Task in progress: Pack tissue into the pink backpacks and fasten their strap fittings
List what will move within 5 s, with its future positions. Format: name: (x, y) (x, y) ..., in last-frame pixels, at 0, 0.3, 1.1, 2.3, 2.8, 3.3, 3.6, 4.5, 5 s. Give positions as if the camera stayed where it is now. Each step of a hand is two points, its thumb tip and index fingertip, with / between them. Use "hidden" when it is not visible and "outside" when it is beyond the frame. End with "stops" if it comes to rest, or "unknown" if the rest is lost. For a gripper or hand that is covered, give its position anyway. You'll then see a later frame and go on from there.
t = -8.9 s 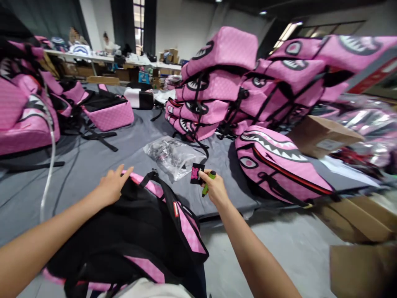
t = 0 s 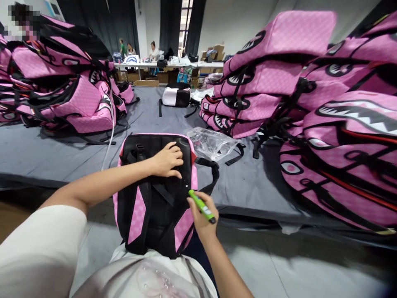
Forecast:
pink shark backpack with black back: (156, 195) (155, 188) (156, 183) (158, 173) (157, 171) (157, 170) (157, 168) (156, 190) (150, 177)
green marker pen: (202, 206) (207, 186) (201, 185) (205, 187) (205, 188) (208, 189) (204, 188) (199, 187) (197, 192)
left hand: (182, 173)/(179, 163) (182, 186)/(180, 177) (181, 184)/(178, 181) (184, 183)/(182, 181) (185, 182)/(183, 183) (185, 183)/(183, 183) (185, 183)/(183, 183) (185, 184)/(183, 181) (181, 188)/(180, 183)
right hand: (191, 197)/(194, 193) (197, 178)/(198, 181) (187, 177)/(191, 182) (191, 180)/(193, 184) (191, 180)/(194, 183) (192, 181)/(195, 183) (191, 181)/(194, 184) (189, 181)/(190, 183) (191, 186)/(190, 190)

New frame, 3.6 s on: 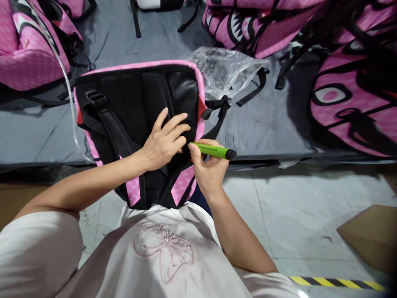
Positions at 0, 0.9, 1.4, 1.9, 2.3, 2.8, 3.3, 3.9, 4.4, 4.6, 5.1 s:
pink shark backpack with black back: (141, 132) (146, 162) (134, 147) (116, 218) (178, 195) (182, 184) (181, 183) (182, 183) (179, 179) (176, 181) (170, 182)
green marker pen: (213, 151) (205, 151) (203, 159) (239, 273) (202, 181) (169, 182) (176, 172) (179, 130) (190, 152) (180, 146) (172, 148)
left hand: (185, 147)/(181, 147) (185, 148)/(181, 144) (179, 153)/(177, 148) (152, 158)/(144, 151) (155, 148)/(163, 128) (153, 140)/(161, 106) (157, 146)/(161, 103) (158, 140)/(159, 103) (163, 139)/(171, 99) (163, 138)/(169, 98) (160, 136)/(169, 99)
right hand: (194, 144)/(197, 146) (190, 146)/(192, 145) (193, 152)/(193, 157) (192, 231)/(210, 230) (187, 170)/(183, 166) (162, 176)/(154, 175) (169, 163)/(163, 158) (171, 139)/(171, 115) (177, 149)/(182, 131) (171, 148)/(175, 143) (169, 150)/(162, 147)

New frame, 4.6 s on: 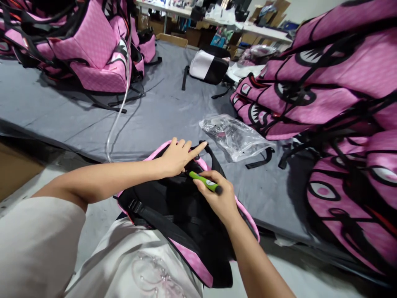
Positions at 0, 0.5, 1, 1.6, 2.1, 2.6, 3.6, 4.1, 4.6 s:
pink shark backpack with black back: (186, 211) (181, 210) (179, 208) (180, 208) (182, 205) (181, 203) (185, 209) (192, 216) (194, 212)
green marker pen: (205, 182) (195, 180) (194, 182) (196, 183) (194, 184) (192, 182) (194, 183) (181, 180) (182, 180)
left hand: (185, 168)/(206, 142) (184, 166)/(205, 143) (184, 166)/(204, 143) (185, 166)/(203, 144) (185, 162)/(202, 144) (184, 161)/(202, 145) (174, 169)/(199, 144) (163, 167)/(191, 142) (158, 159)/(188, 144)
right hand: (197, 181)/(200, 178) (192, 181)/(187, 176) (193, 182)/(183, 178) (192, 182)/(183, 177) (188, 178)/(189, 179) (187, 178)/(186, 179) (190, 180)/(188, 179) (176, 176)/(174, 173) (178, 178)/(177, 173)

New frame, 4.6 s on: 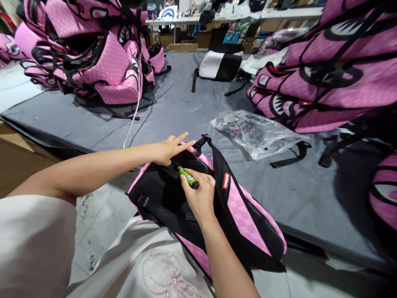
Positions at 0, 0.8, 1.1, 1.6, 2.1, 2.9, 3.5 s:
pink shark backpack with black back: (203, 211) (200, 202) (200, 201) (197, 200) (197, 200) stops
green marker pen: (188, 177) (176, 169) (180, 171) stops
left hand: (166, 159)/(194, 142) (165, 159)/(186, 138) stops
right hand: (184, 175)/(183, 171) (172, 171)/(171, 165) (174, 170)/(173, 165) (173, 170)/(171, 165) (175, 172)/(170, 165) (174, 170)/(172, 165) (172, 166)/(173, 165)

